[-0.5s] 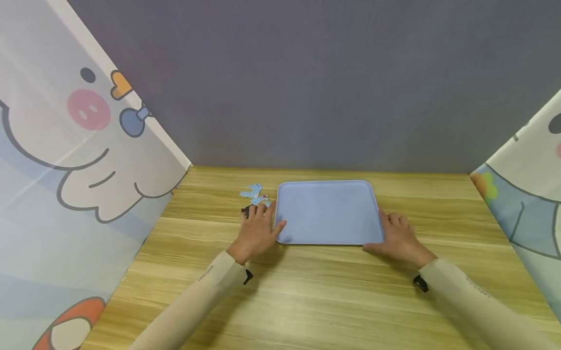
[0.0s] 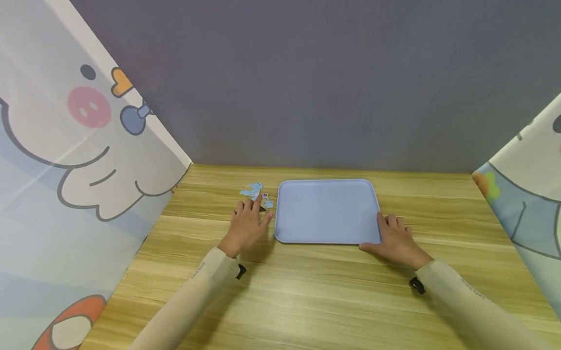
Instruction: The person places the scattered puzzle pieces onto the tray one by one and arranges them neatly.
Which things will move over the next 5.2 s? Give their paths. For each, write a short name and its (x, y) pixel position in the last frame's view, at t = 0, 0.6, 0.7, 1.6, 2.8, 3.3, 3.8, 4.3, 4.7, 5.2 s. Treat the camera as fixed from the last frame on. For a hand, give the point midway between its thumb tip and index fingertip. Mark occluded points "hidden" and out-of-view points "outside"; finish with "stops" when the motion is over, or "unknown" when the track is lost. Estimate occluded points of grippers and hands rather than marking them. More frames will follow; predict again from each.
yellow-patterned puzzle piece with black back: (252, 218) (252, 218) (252, 218) (252, 218) (268, 200) (278, 199) (281, 206) (281, 208) (284, 204) (289, 200)
left hand: (265, 205) (248, 207) (246, 208) (244, 212) (258, 198) (272, 200) (279, 211) (281, 213) (283, 207) (290, 204)
right hand: (374, 232) (371, 229) (372, 229) (383, 219) stops

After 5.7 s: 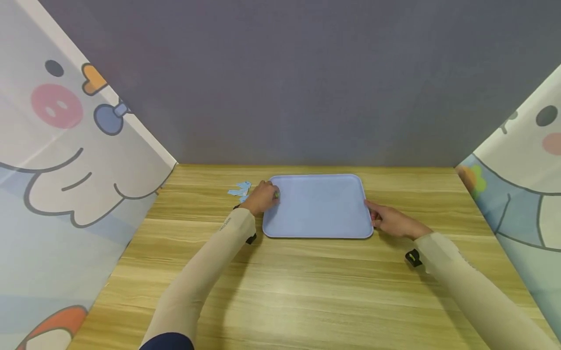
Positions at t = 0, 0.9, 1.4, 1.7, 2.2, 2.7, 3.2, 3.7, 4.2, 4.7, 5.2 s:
blue puzzle piece with red spot: (244, 198) (244, 198) (244, 198) (244, 198) (249, 196) (251, 195) (252, 191) (270, 186) (288, 190) hidden hidden
left hand: (277, 199) (261, 192) (243, 203) (242, 201) (243, 202) (247, 203) (245, 200) (267, 190) (284, 192) (292, 196) (287, 189)

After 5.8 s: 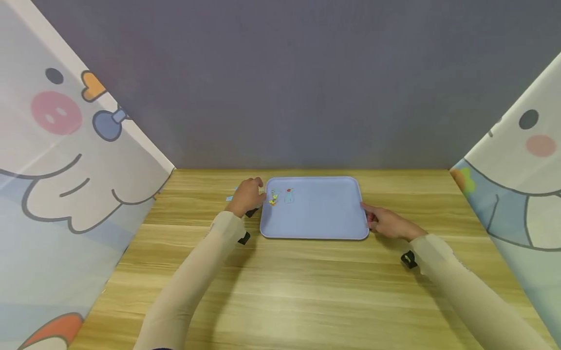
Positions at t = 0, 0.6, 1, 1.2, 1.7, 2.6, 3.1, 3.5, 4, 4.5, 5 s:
red puzzle piece with black back: (239, 213) (239, 213) (239, 214) (239, 213) (239, 211) (254, 205) (266, 212) (270, 216) (273, 218) stops
left hand: (262, 191) (242, 210) (241, 214) (240, 214) (238, 212) (256, 211) (269, 218) (268, 221) (271, 224) (256, 213) (245, 216)

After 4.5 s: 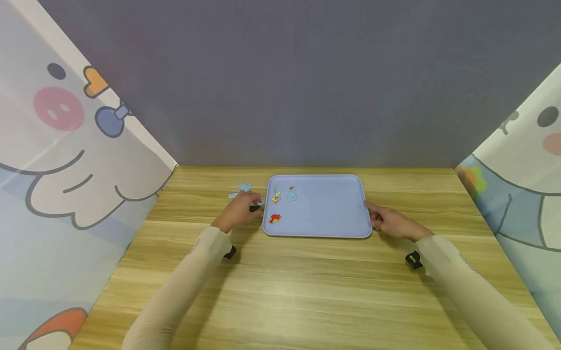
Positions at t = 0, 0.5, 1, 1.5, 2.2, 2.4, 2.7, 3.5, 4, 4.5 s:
triangular blue puzzle piece with black back: (254, 208) (254, 208) (253, 208) (253, 204) (264, 198) (269, 199) (277, 202) (285, 211) (286, 214) (286, 219)
left hand: (258, 211) (247, 214) (252, 210) (255, 207) (266, 202) (271, 203) (279, 206) (286, 216) (287, 218) (282, 207)

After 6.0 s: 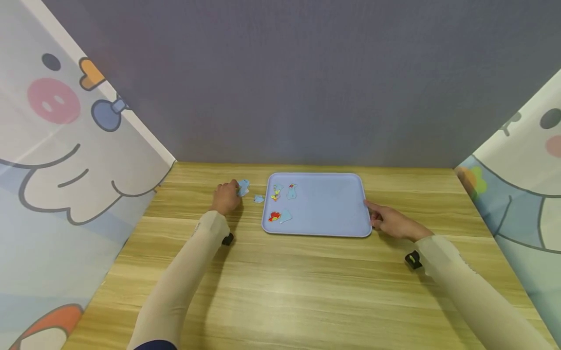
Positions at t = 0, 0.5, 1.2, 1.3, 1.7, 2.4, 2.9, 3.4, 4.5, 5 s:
elongated plain blue puzzle piece: (243, 192) (243, 193) (244, 191) (244, 192) (246, 188) (273, 190) (289, 198) (302, 212) stops
left hand: (234, 193) (233, 197) (239, 192) (239, 192) (246, 188) (274, 194) (289, 204) (299, 217) (272, 192) (244, 193)

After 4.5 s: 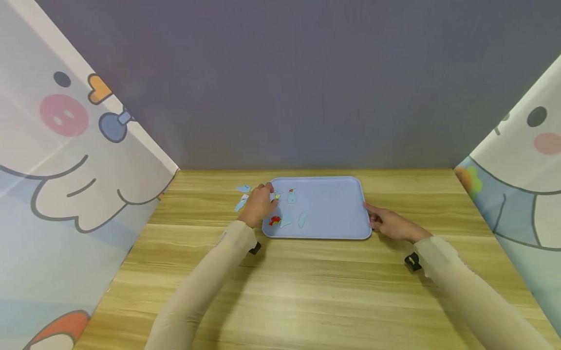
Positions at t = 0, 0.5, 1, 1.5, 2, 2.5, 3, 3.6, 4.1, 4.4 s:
blue puzzle piece with white patch: (241, 203) (241, 203) (244, 199) (243, 198) (247, 193) (268, 188) (288, 189) (304, 194) hidden hidden
left hand: (272, 198) (245, 200) (236, 202) (237, 202) (244, 197) (265, 192) (284, 194) (301, 197) (306, 195) (307, 198)

